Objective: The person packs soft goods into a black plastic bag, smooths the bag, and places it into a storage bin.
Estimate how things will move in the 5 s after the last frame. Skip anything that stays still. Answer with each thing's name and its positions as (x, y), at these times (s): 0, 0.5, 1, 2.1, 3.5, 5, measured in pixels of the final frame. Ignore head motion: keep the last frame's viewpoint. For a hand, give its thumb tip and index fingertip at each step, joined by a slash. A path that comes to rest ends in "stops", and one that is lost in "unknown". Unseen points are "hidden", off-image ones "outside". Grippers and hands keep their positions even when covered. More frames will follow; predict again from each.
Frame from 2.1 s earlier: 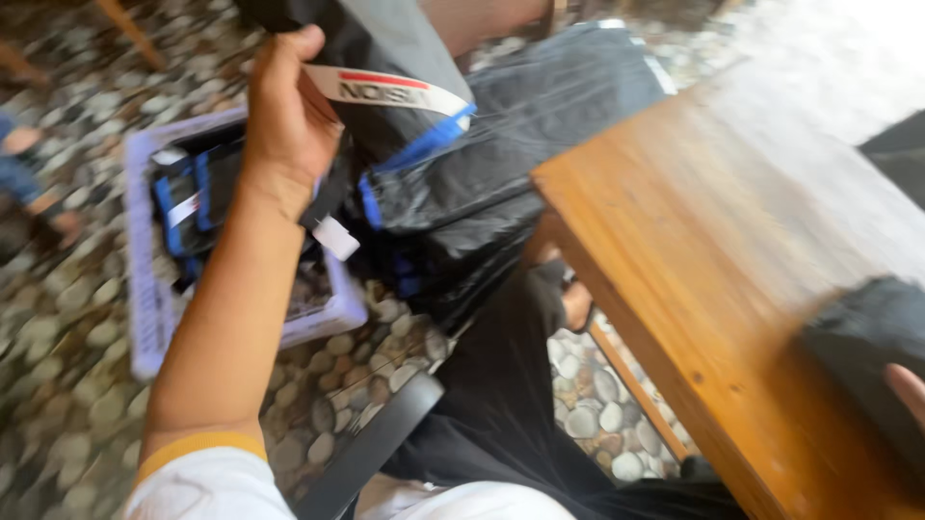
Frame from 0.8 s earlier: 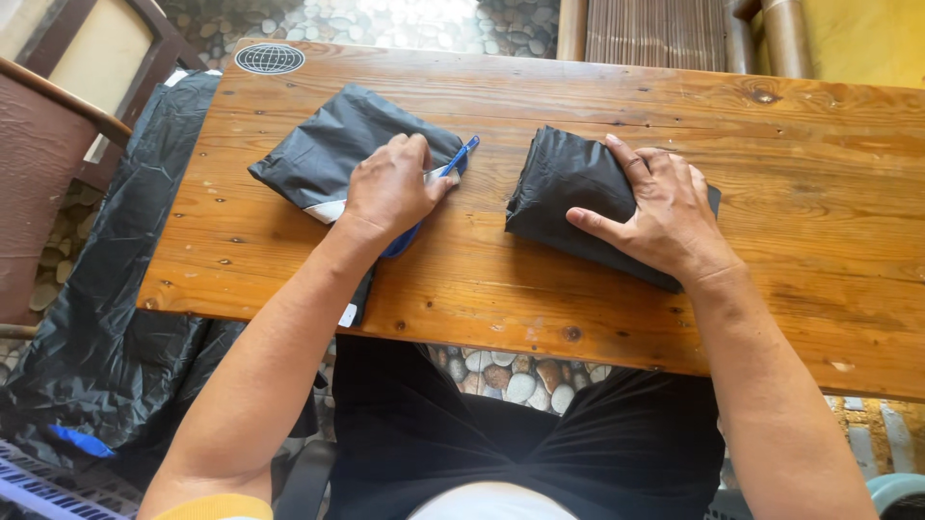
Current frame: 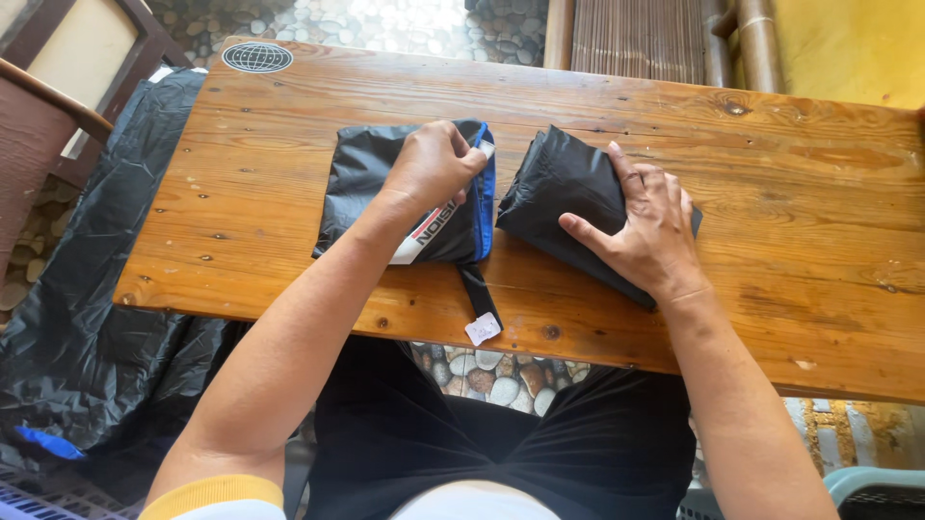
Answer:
black VISION pouch with blue zipper: (405, 195) (433, 183) (411, 185) (411, 175) (403, 160) (393, 136)
folded black raincoat: (593, 214) (604, 212) (589, 222) (565, 247) (540, 234) (527, 217)
left hand: (479, 157)/(470, 164) (516, 142)/(506, 148) (495, 141)/(485, 146) (488, 151)/(478, 158) (504, 189)/(487, 194) (428, 191)/(425, 184)
right hand: (563, 224)/(610, 145) (557, 231)/(610, 147) (548, 253)/(590, 153) (538, 284)/(553, 176) (511, 259)/(532, 149) (497, 243)/(486, 150)

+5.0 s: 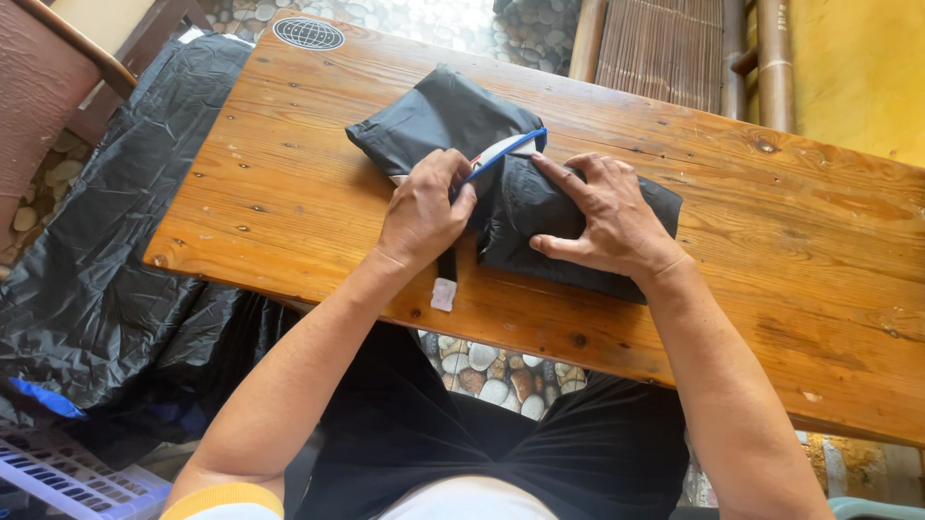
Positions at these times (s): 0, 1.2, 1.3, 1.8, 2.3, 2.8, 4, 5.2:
black VISION pouch with blue zipper: (445, 133) (468, 145) (466, 150) (461, 163) (468, 160) (488, 145) (636, 185) (564, 187)
folded black raincoat: (575, 228) (571, 239) (570, 240) (573, 240) (584, 238) (580, 239) (643, 287) (650, 237)
left hand: (471, 191)/(469, 183) (461, 238)/(444, 215) (460, 241)/(446, 222) (465, 246)/(458, 234) (507, 255)/(509, 243) (522, 193)/(479, 187) (626, 292)/(591, 252) (591, 248)/(577, 249)
right hand: (533, 250)/(534, 158) (530, 234)/(540, 158) (531, 234)/(541, 159) (531, 225)/(543, 154) (535, 211)/(554, 148) (548, 208)/(577, 143) (666, 246)/(686, 189) (666, 211)/(685, 201)

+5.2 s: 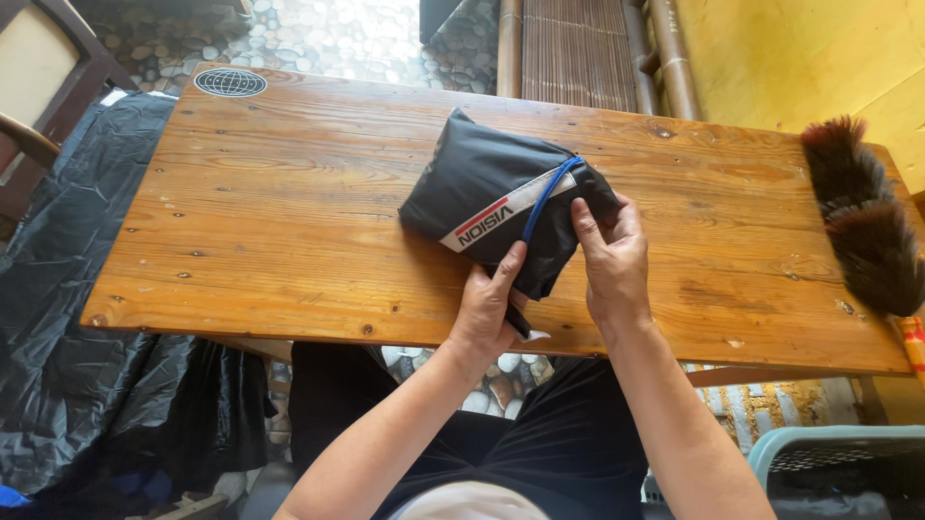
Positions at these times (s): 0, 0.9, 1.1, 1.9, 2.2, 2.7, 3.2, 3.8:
black VISION pouch with blue zipper: (486, 191) (543, 233) (540, 235) (518, 238) (506, 234) (534, 264) (537, 250) (539, 244)
folded black raincoat: (567, 224) (599, 191) (597, 192) (551, 191) (558, 191) (571, 193) (572, 208) (565, 219)
left hand: (520, 243)/(510, 246) (546, 258)/(534, 174) (549, 260)/(534, 178) (528, 253)/(515, 176) (495, 240)/(503, 175) (504, 306)/(511, 232) (535, 252)/(523, 183) (532, 261)/(530, 187)
right hand: (574, 199)/(590, 188) (595, 199)/(576, 140) (589, 202)/(591, 152) (544, 210)/(532, 178) (551, 269)/(568, 149) (569, 234)/(579, 167) (595, 205)/(591, 186) (574, 238)/(575, 178)

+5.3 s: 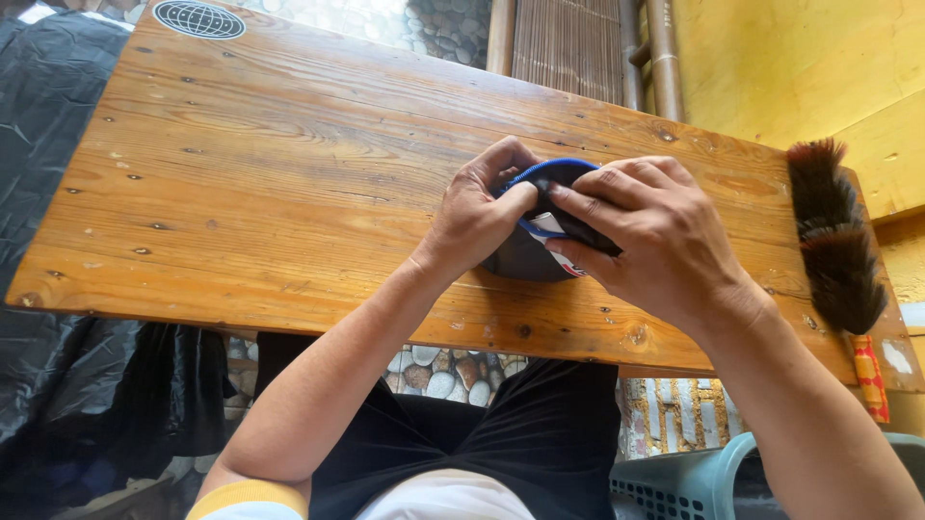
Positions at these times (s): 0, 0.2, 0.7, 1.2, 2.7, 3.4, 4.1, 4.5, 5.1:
black VISION pouch with blue zipper: (541, 234) (542, 229) (552, 221) (562, 220) (573, 234) (557, 217) (551, 215) (540, 219) (527, 247)
folded black raincoat: (564, 202) (566, 191) (562, 178) (618, 190) hidden hidden hidden hidden hidden
left hand: (529, 188)/(540, 183) (535, 197)/(546, 178) (558, 216)/(562, 154) (564, 205)/(570, 168) (632, 197)/(623, 158) (534, 176)/(496, 174) (547, 205)/(507, 208) (542, 219)/(502, 218) (613, 237)/(575, 194)
right hand: (543, 238)/(551, 188) (550, 221)/(556, 195) (567, 206)/(572, 189) (607, 237)/(643, 193) (624, 215)/(648, 207) (631, 212)/(636, 222) (629, 220)/(631, 229) (616, 216)/(612, 226) (602, 236)/(600, 247)

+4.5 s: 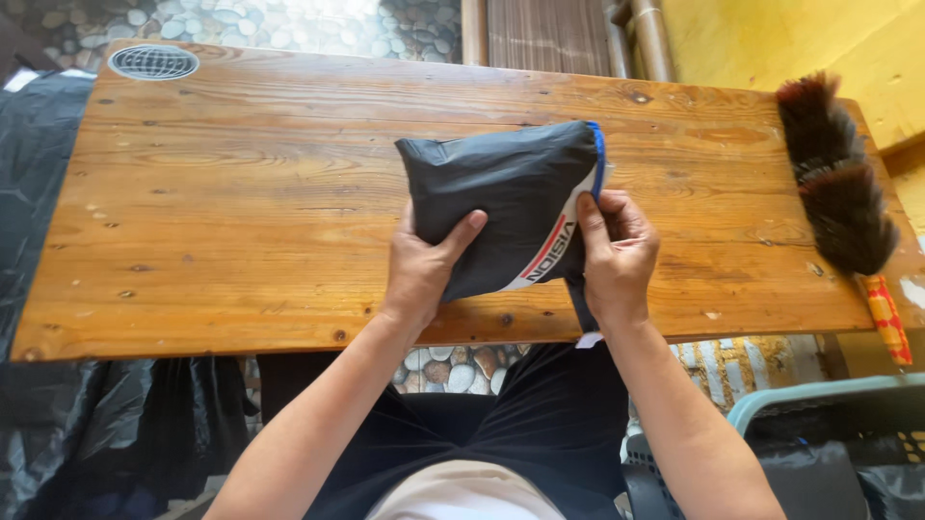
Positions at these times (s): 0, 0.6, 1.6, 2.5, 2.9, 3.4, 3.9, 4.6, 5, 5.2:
black VISION pouch with blue zipper: (503, 207) (488, 237) (487, 243) (485, 248) (491, 252) stops
left hand: (500, 207)/(464, 211) (566, 216)/(533, 176) (572, 193)/(551, 177) (592, 177)/(565, 184) (564, 191)/(550, 188) (564, 200)/(545, 196) (566, 177)/(546, 190) (558, 177)/(543, 187) stops
right hand: (581, 192)/(579, 203) (563, 216)/(564, 227) (570, 226)/(573, 206) (560, 229)/(563, 220) (557, 224)/(560, 217) (591, 220)/(577, 208) (577, 177)/(574, 178) (589, 194)/(592, 200) (559, 214)/(561, 194) (554, 213)/(560, 193)

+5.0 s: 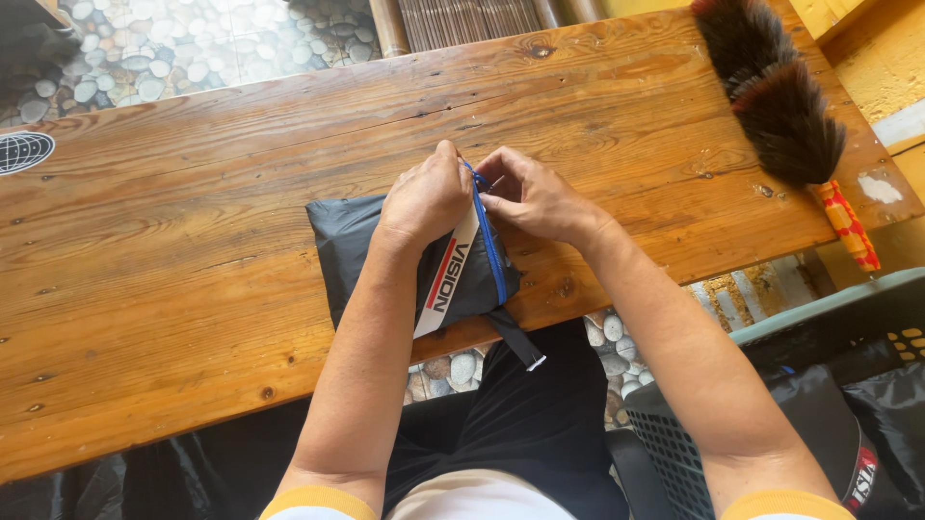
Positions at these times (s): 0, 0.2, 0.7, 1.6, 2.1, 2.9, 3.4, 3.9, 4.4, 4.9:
left hand: (459, 165)/(453, 173) (460, 166)/(454, 173) (459, 166)/(452, 174) (454, 151)/(457, 153) (462, 149)/(456, 157) (469, 155)/(452, 162) (468, 150)/(456, 159) (480, 255)/(482, 212) (479, 260)/(484, 213) (475, 265)/(483, 208)
right hand: (474, 202)/(471, 180) (471, 201)/(474, 178) (492, 186)/(490, 192) (485, 230)/(478, 205) (462, 227)/(479, 222) (473, 241)/(475, 232) (468, 236)/(474, 215) (478, 226)/(474, 210) (495, 218)/(491, 210) (484, 208)/(487, 187)

